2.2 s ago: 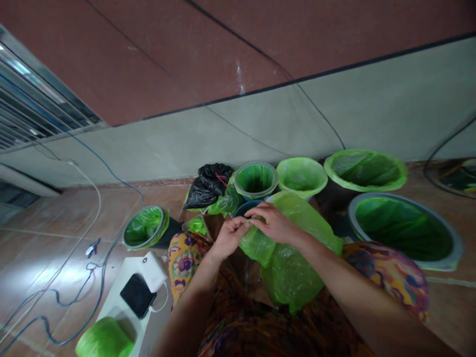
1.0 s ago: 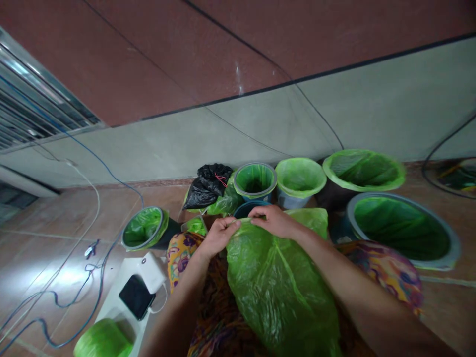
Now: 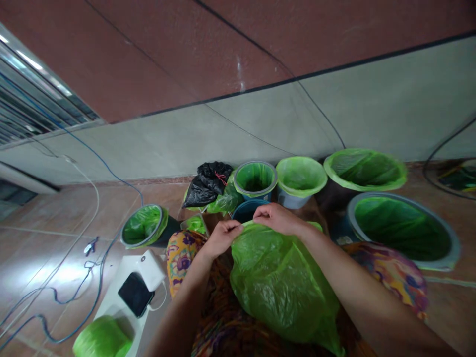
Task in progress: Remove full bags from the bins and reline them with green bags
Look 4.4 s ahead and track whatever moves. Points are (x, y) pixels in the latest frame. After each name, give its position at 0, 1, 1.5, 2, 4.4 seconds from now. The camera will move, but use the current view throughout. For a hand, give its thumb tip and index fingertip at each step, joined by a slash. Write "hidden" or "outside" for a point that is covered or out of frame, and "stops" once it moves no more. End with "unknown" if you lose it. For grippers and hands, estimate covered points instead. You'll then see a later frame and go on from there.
green plastic bin bag: (284, 281) (273, 275) (270, 270) (263, 259) (254, 220)
left hand: (246, 228)/(245, 236) (245, 226)/(243, 235) (249, 234)/(247, 238) (231, 232)/(229, 236) (237, 192)/(236, 202)
right hand: (253, 221)/(254, 224) (251, 226)/(252, 226) (249, 225)/(251, 227) (269, 201)/(269, 201) (267, 242)/(262, 230)

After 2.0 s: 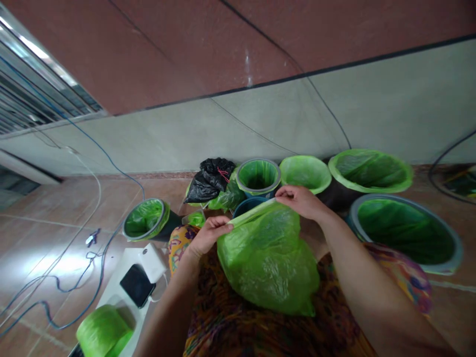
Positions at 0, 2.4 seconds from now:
green plastic bin bag: (266, 256) (256, 218)
left hand: (235, 228)/(233, 232) (241, 189)/(239, 198)
right hand: (274, 199)/(274, 199) (268, 239)/(264, 228)

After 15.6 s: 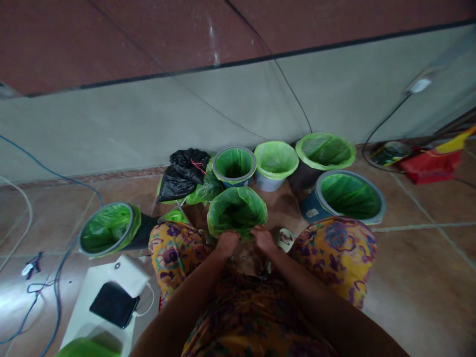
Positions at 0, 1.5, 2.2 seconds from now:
left hand: (237, 241)/(238, 244) (215, 223)/(215, 223) (215, 226)/(217, 224)
right hand: (253, 236)/(249, 237) (230, 232)/(230, 234) (231, 240)/(230, 237)

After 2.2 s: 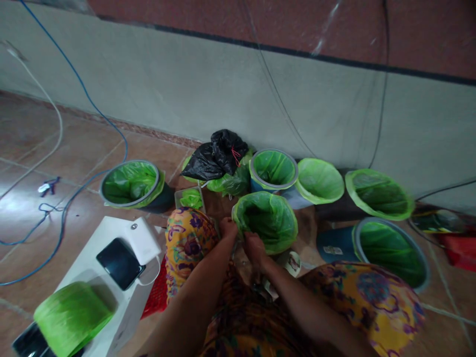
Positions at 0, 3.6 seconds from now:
right hand: (246, 244)/(245, 240) (252, 213)/(254, 219)

